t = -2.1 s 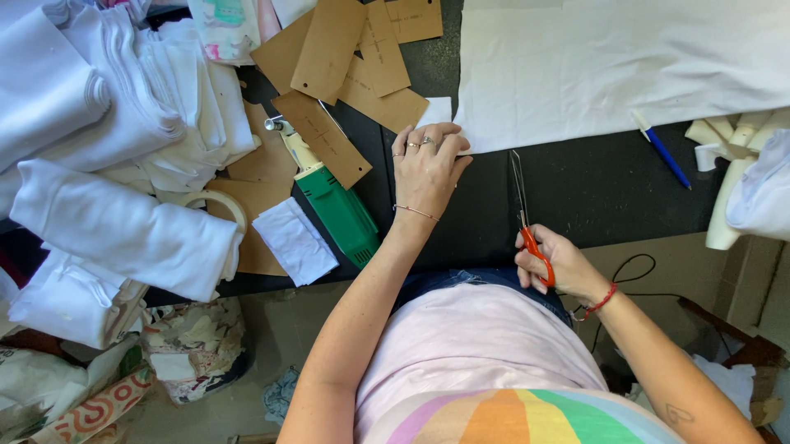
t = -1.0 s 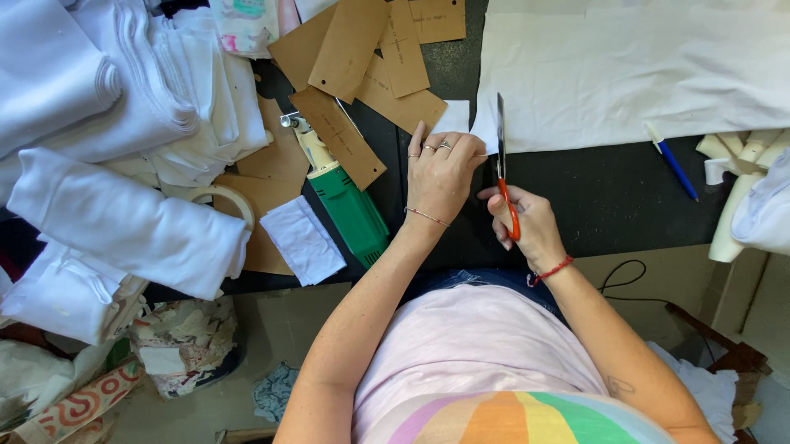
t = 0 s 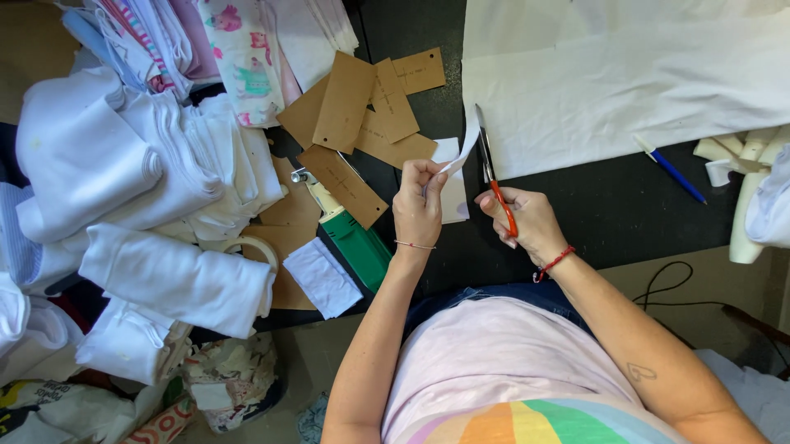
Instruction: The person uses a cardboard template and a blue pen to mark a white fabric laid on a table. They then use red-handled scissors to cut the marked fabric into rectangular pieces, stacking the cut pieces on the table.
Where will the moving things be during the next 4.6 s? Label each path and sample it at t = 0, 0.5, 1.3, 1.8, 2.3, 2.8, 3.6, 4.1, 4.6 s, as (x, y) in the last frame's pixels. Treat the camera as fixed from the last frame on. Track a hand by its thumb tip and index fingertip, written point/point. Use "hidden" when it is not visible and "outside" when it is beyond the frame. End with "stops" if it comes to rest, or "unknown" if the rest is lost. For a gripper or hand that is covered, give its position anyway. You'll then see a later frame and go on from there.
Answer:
red-handled scissors: (491, 178) (487, 150) (545, 217) (539, 206) (538, 184) (536, 164) (536, 139) (579, 245) (584, 201)
large white fabric sheet: (627, 96) (627, 92) (629, 96) (633, 102) (635, 98) (641, 94) (660, 88) (658, 88) (662, 94)
left hand: (441, 173)/(438, 173) (429, 168)/(425, 167) (501, 177)/(508, 170) (516, 169)/(516, 174) (515, 168)/(512, 171) (517, 168)/(509, 170) (496, 158)/(491, 155) (512, 174)/(513, 169) (564, 160)/(561, 157)
right hand: (480, 193)/(478, 202) (473, 168)/(475, 182) (531, 240)/(527, 238) (523, 228)/(523, 226) (525, 203)/(521, 208) (527, 178)/(521, 196) (522, 155)/(525, 176) (573, 265)/(566, 260) (574, 219)/(566, 222)

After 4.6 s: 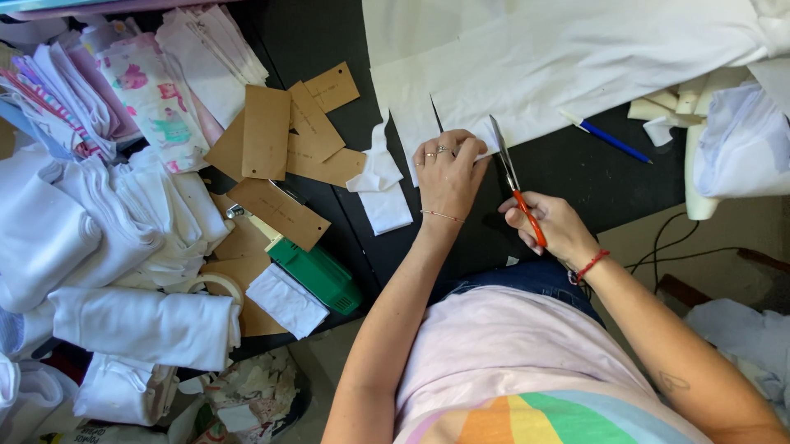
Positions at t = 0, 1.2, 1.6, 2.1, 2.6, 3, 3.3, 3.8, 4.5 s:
red-handled scissors: (515, 189) (509, 167) (501, 143) (494, 126) (495, 116) (486, 108) (484, 100) (508, 70) (507, 58)
large white fabric sheet: (562, 72) (563, 66) (567, 66) (564, 65) (556, 55) (540, 49) (543, 48) (542, 66) (528, 74)
left hand: (486, 151)/(478, 150) (480, 151)/(472, 152) (466, 148)/(459, 147) (449, 139)/(444, 133) (442, 139)/(444, 133) (441, 139)/(443, 132) (438, 141)/(441, 133) (443, 156)/(449, 148) (434, 159)/(441, 154)
right hand: (505, 210)/(504, 211) (492, 190)/(497, 193) (491, 161)/(492, 173) (480, 140)/(487, 162) (484, 137)/(490, 147) (482, 119)/(483, 147) (477, 112)/(478, 139) (522, 88)/(512, 98) (540, 80)/(526, 69)

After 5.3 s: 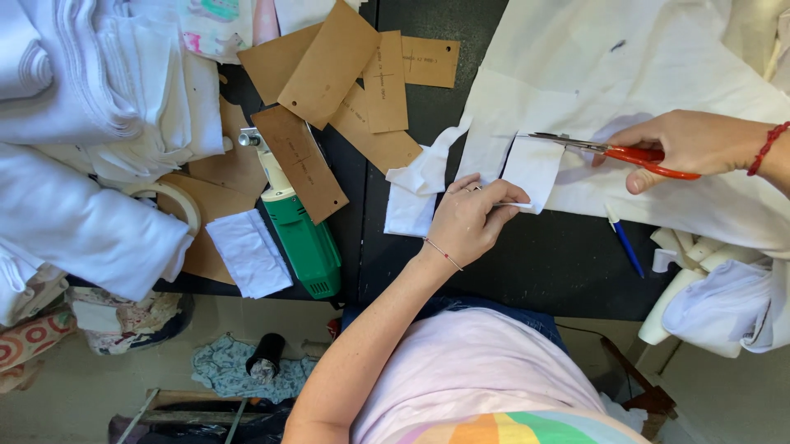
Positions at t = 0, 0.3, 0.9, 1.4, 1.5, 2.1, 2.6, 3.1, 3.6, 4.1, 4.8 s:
red-handled scissors: (605, 149) (593, 151) (599, 151) (580, 147) (570, 145) (562, 143) (537, 137) (509, 135) (599, 216) (539, 315) (455, 352)
white rectangular fabric piece: hidden hidden hidden hidden hidden hidden hidden (482, 159) (485, 172) (458, 191) (353, 215)
white rectangular fabric piece: hidden hidden hidden (532, 173) (531, 175) (525, 181) (524, 184) (523, 193) (503, 262) stops
left hand: (511, 205)/(522, 203) (514, 207)/(523, 204) (513, 207)/(523, 206) (512, 207)/(520, 206) (510, 207)/(519, 206) (509, 207)/(517, 206) (506, 209)/(514, 207) (503, 211)/(514, 212) (485, 196)/(470, 155) (463, 231)/(459, 194) (359, 234)/(377, 215)
right hand: (617, 189)/(594, 166) (610, 191)/(586, 166) (617, 198)/(600, 174) (596, 190)/(579, 162) (586, 187)/(570, 154) (575, 189)/(562, 166) (548, 185)/(542, 157) (522, 182)/(518, 156) (589, 260)/(579, 228) (536, 376)/(509, 312) (477, 434)/(442, 349)

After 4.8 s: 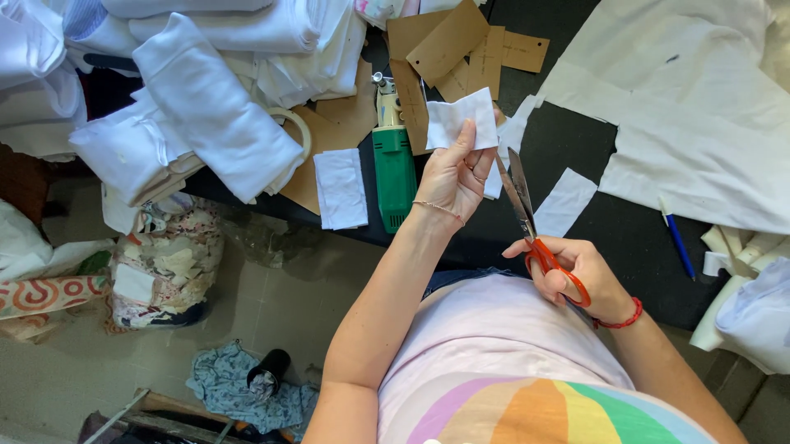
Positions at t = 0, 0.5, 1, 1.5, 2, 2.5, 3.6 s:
red-handled scissors: (532, 234) (536, 212) (548, 194) (651, 189) (701, 207) (656, 227) (589, 232)
white rectangular fabric piece: (462, 121) (489, 134) (499, 143) (468, 160) (487, 166) stops
white rectangular fabric piece: (563, 203) (563, 203) (563, 203) (563, 203) (576, 207) (565, 159) (547, 143)
left hand: (470, 125)/(483, 119) (511, 137)/(512, 127) (521, 153)/(517, 141) (479, 156)/(473, 141) (576, 200)/(575, 151) (552, 155)/(556, 140) (558, 147)/(549, 130)
right hand: (553, 283)/(511, 253) (554, 258)/(505, 219) (555, 240)/(520, 209) (656, 225)/(602, 208) (707, 237)/(646, 219) (667, 261)/(615, 236) (609, 284)/(549, 240)

